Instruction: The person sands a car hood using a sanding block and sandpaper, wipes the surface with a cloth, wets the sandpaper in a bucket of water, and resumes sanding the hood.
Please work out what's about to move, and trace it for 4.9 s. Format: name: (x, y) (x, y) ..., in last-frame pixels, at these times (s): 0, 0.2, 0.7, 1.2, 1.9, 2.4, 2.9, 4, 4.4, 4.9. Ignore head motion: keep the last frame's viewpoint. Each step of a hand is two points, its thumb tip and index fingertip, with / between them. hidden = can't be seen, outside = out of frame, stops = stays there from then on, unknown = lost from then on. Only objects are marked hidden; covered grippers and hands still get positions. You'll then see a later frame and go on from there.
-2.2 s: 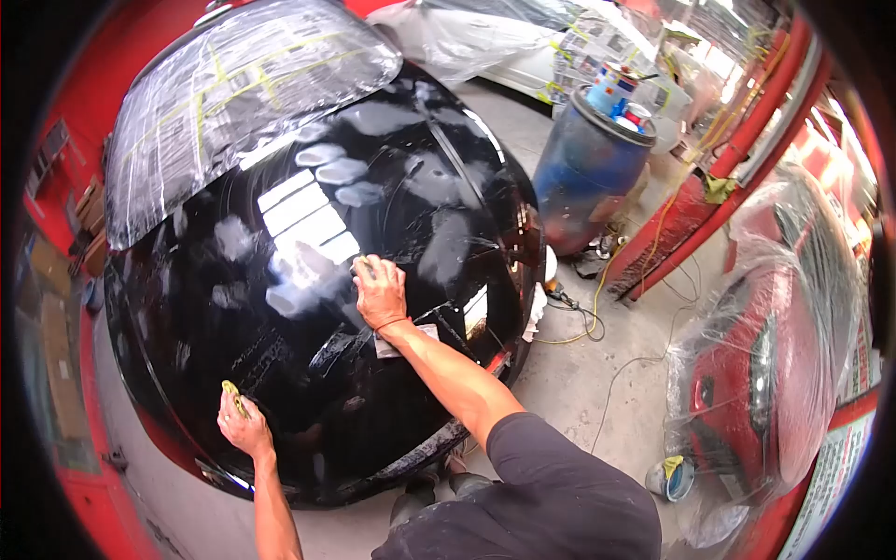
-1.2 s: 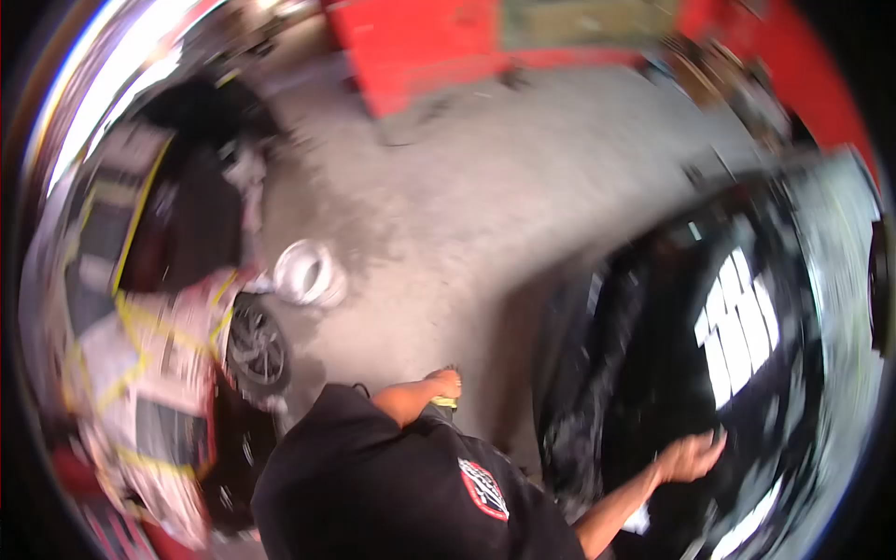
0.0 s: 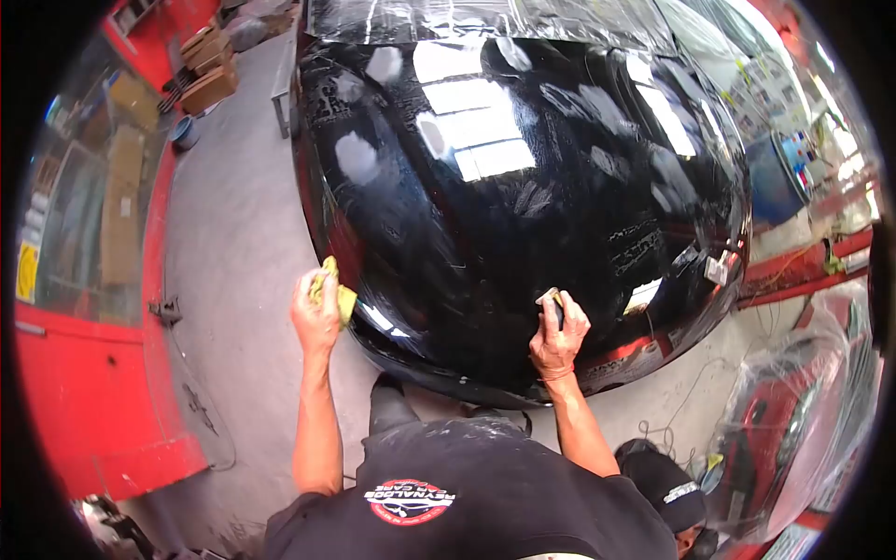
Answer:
yellow cloth: (336, 291) (383, 260) (430, 225) (440, 235) (440, 235) (440, 235) (440, 235) (440, 235) (440, 235) (469, 237)
sanding block with sandpaper: (553, 302) (561, 299) (579, 315) (585, 317) (568, 318) (573, 321) (570, 327) stops
left hand: (330, 279)/(325, 276) (376, 238)/(373, 231) (422, 285)/(431, 270) (84, 294)/(96, 353) (101, 197)/(124, 214) (314, 161)/(318, 164) (323, 91)/(332, 75) (403, 107)/(411, 85) (414, 78)/(414, 56) (438, 263)/(470, 242)
right hand: (546, 315)/(547, 296) (555, 313)/(563, 292) (571, 325)/(584, 307) (574, 328)/(590, 312) (558, 322)/(578, 310) (563, 326)/(587, 321) (564, 330)/(587, 328) (557, 325)/(581, 325) stops

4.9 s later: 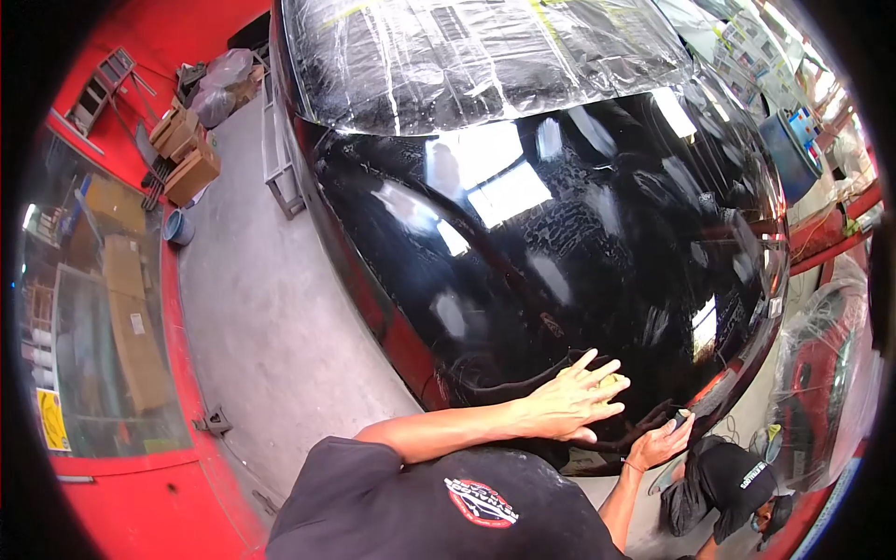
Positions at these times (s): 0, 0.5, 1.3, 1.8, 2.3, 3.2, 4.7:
yellow cloth: (608, 384) (461, 187) (461, 200) (424, 143) (429, 136) (435, 134) (439, 129)
sanding block with sandpaper: (680, 417) (681, 416) (616, 280) (490, 175) (477, 171) (481, 173) (482, 184)
left hand: (597, 430)/(622, 402) (471, 190)/(462, 165) (462, 198)/(468, 183) (423, 138)/(415, 137) (420, 127)/(411, 130) (427, 128)/(417, 129) (441, 134)/(417, 125)
right hand: (676, 421)/(694, 414) (675, 420)/(691, 412) (608, 297)/(621, 273) (498, 191)/(491, 170) (487, 187)/(480, 169) (494, 192)/(485, 176) (489, 195)/(481, 185)

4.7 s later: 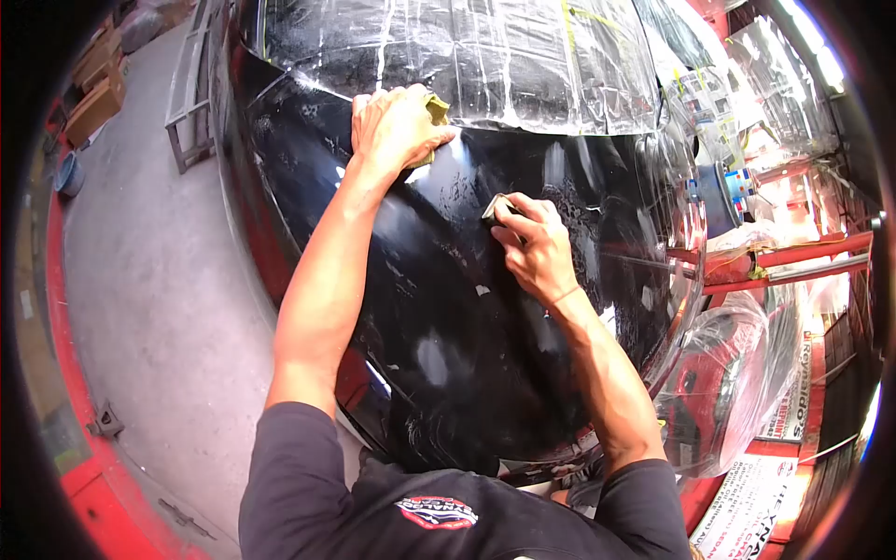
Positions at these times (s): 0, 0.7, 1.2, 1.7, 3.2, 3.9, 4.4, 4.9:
sanding block with sandpaper: (496, 210) (484, 182) (494, 214) (476, 183) (464, 169) (482, 200) (469, 174) (477, 213)
right hand: (500, 226)/(495, 212) (491, 201)/(485, 180) (509, 239)/(496, 217) (491, 204)/(478, 183) (473, 197)/(464, 168) (486, 222)/(482, 203) (469, 194)/(471, 177) (473, 232)/(473, 217)

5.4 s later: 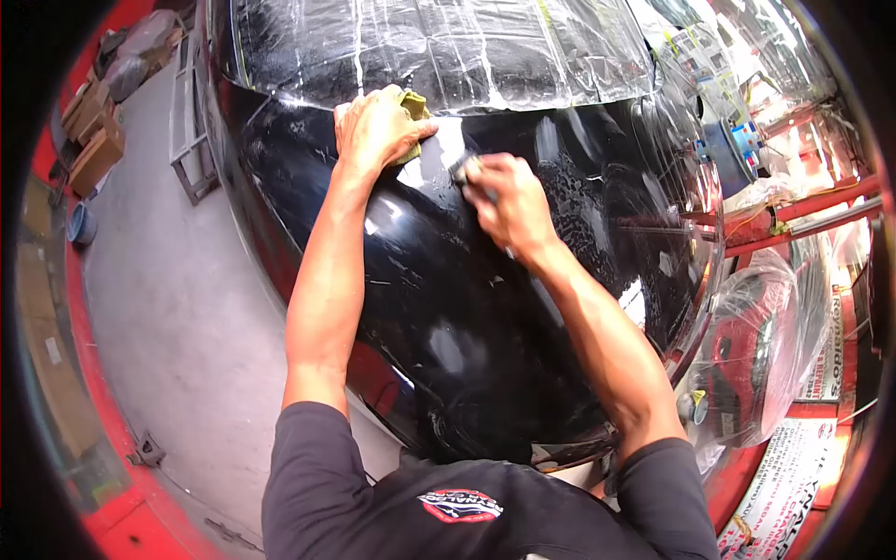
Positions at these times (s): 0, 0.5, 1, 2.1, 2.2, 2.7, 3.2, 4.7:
sanding block with sandpaper: (463, 172) (460, 157) (487, 202) (453, 156) (460, 176) (453, 167) (475, 196) (452, 162)
right hand: (469, 194)/(468, 178) (465, 171)/(463, 158) (495, 225)/(485, 201) (467, 176)/(453, 157) (476, 202)/(461, 180) (465, 194)/(453, 182) (483, 209)/(471, 200) (458, 181)/(452, 161)

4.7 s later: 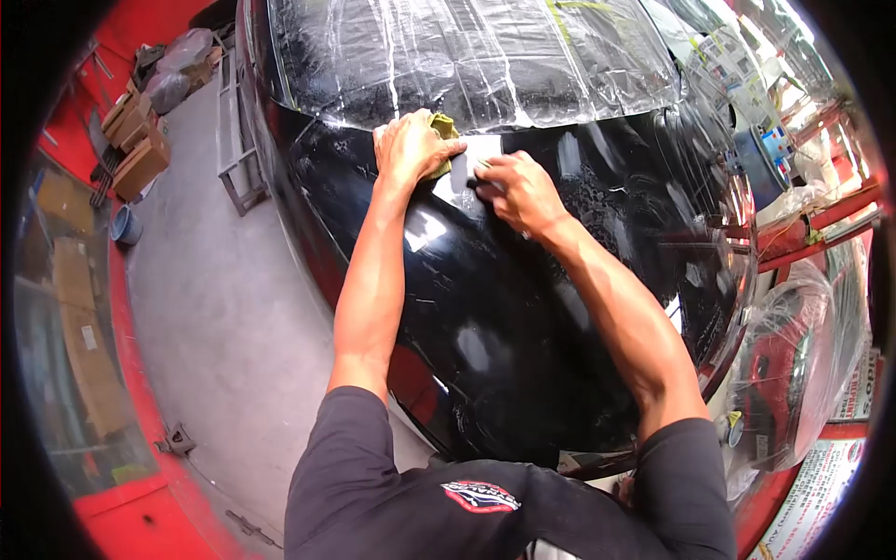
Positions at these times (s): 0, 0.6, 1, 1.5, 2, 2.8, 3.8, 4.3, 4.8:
sanding block with sandpaper: (479, 176) (476, 163) (487, 186) (482, 182) (487, 196) (480, 173) (474, 160) (488, 201) (476, 164)
left hand: (468, 148)/(431, 132) (465, 145)/(431, 130) (464, 145)/(432, 128) (461, 143)/(431, 130) (461, 146)/(431, 132) (462, 139)/(429, 127) (463, 140)/(445, 130) (465, 140)/(447, 129) (466, 130)/(448, 123)
right hand: (485, 194)/(479, 176) (484, 178)/(478, 161) (499, 202)/(493, 184) (496, 198)/(485, 178) (501, 213)/(491, 195) (492, 194)/(481, 178) (490, 176)/(477, 162) (502, 215)/(490, 205) (488, 182)/(477, 167)

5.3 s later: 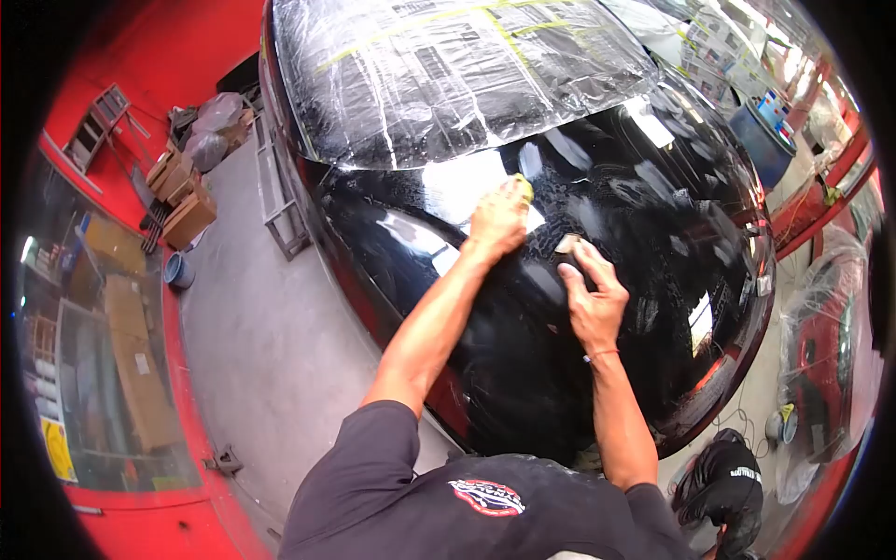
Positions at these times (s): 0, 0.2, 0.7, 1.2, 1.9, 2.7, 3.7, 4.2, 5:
yellow cloth: (522, 189) (550, 237) (399, 185) (383, 182) (381, 182) (388, 179) (396, 177) (455, 172) (711, 344)
sanding block with sandpaper: (567, 248) (618, 258) (613, 271) (465, 214) (456, 195) (453, 194) (449, 182) (618, 341) (703, 461)
left hand: (523, 210)/(520, 185) (549, 262)/(551, 231) (402, 197)/(393, 182) (401, 195)/(369, 177) (397, 196)/(372, 176) (407, 191)/(377, 172) (413, 191)/(384, 170) (465, 182)/(451, 163) (699, 354)/(713, 334)
right hand: (565, 268)/(577, 245) (611, 276)/(624, 255) (612, 286)/(618, 265) (480, 225)/(465, 211) (467, 206)/(454, 192) (473, 206)/(452, 193) (457, 192)/(448, 184) (614, 361)/(623, 340) (694, 469)/(705, 460)

